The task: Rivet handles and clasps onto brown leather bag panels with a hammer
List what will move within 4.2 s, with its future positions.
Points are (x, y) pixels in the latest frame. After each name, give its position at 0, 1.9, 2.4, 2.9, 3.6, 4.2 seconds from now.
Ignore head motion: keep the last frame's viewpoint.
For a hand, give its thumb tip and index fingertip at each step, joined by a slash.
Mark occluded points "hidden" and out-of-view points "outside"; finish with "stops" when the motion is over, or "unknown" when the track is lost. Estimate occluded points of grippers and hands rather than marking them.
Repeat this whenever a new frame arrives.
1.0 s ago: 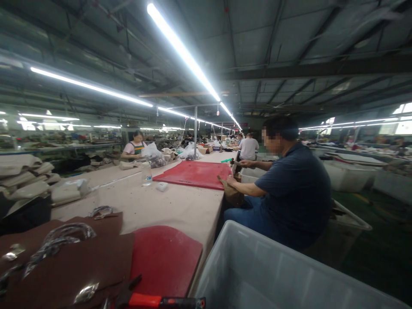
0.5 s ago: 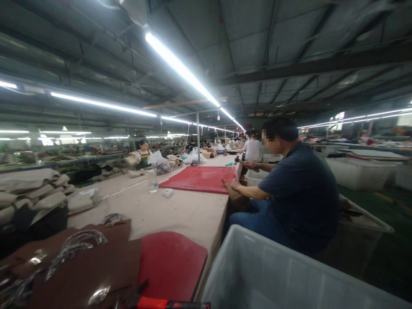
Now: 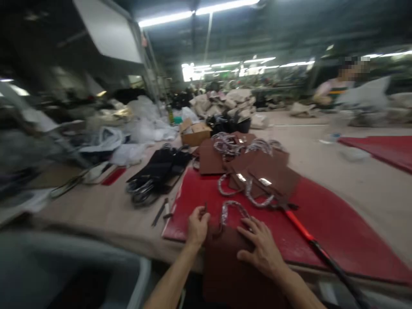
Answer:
white-wrapped metal tool: (167, 209) (167, 209) (167, 209) (167, 209) (163, 209) (176, 208)

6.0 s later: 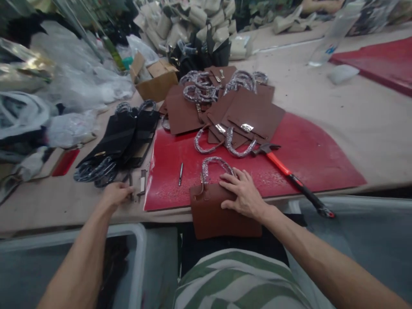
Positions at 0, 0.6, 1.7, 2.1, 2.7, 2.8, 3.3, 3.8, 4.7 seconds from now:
red and black claw hammer: (287, 173) (287, 173) (287, 173) (287, 173) (287, 173) (287, 173) (289, 173) (287, 180) (311, 202)
flat dark metal punch: (131, 184) (194, 183) (205, 194) (209, 197) (210, 195) (211, 194) (211, 191) (213, 193) (218, 190)
left hand: (134, 186)/(131, 190) (203, 187)/(196, 180) (213, 195)/(216, 191) (216, 197)/(219, 191) stops

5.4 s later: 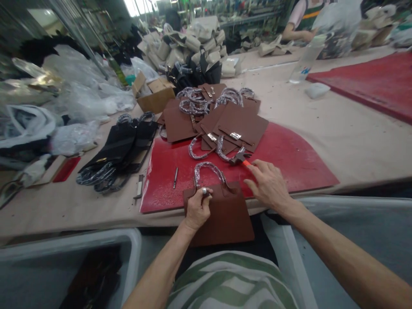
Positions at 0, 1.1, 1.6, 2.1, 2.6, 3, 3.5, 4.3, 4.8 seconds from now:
red and black claw hammer: (261, 177) (270, 184) (270, 184) (270, 184) (266, 188) (278, 167) (283, 185) (268, 180) (268, 180)
flat dark metal punch: (205, 192) (197, 193) (203, 194) (208, 192) (212, 190) (212, 189) (213, 189) (211, 191) (164, 177)
left hand: (208, 195)/(211, 192) (203, 195)/(204, 190) (208, 195)/(210, 191) (211, 194)/(214, 191) (213, 193)/(215, 191) (213, 194)/(215, 189) (213, 194)/(216, 189) (213, 194)/(216, 191) (169, 180)/(167, 179)
right hand: (246, 180)/(245, 170) (219, 203)/(216, 185) (219, 205)/(216, 186) (221, 202)/(217, 184) (264, 187)/(268, 189) (262, 179)/(265, 188) (257, 200)/(260, 207) (217, 202)/(215, 186) (214, 203)/(213, 186)

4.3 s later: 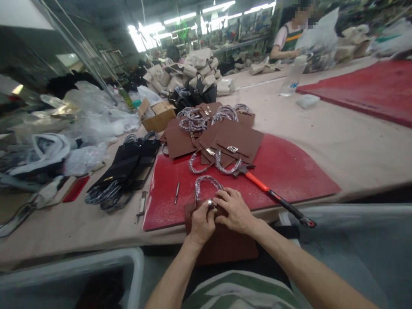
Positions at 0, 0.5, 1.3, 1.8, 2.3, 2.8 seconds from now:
flat dark metal punch: (210, 204) (165, 193) (169, 183) (167, 192) stops
thin silver metal punch: (177, 191) (177, 191) (179, 187) (204, 198) (205, 199) (209, 202)
left hand: (213, 208)/(216, 205) (170, 195)/(168, 194) (180, 190)/(177, 194) (206, 198)/(203, 193) (206, 201)/(206, 201) (210, 204)/(213, 204)
right hand: (217, 216)/(215, 200) (214, 217)/(213, 199) (215, 217)/(213, 198) (214, 220)/(212, 199) (214, 220)/(213, 199) (225, 207)/(221, 194)

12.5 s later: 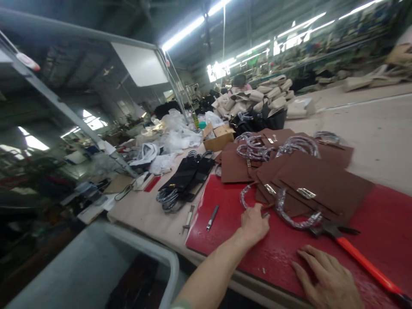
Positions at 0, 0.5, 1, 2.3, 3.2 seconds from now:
red and black claw hammer: (370, 268) (396, 274) outside outside outside
brown leather bag panel with wrapped handle and clasp: (322, 185) (322, 185) (322, 185) (297, 271) outside

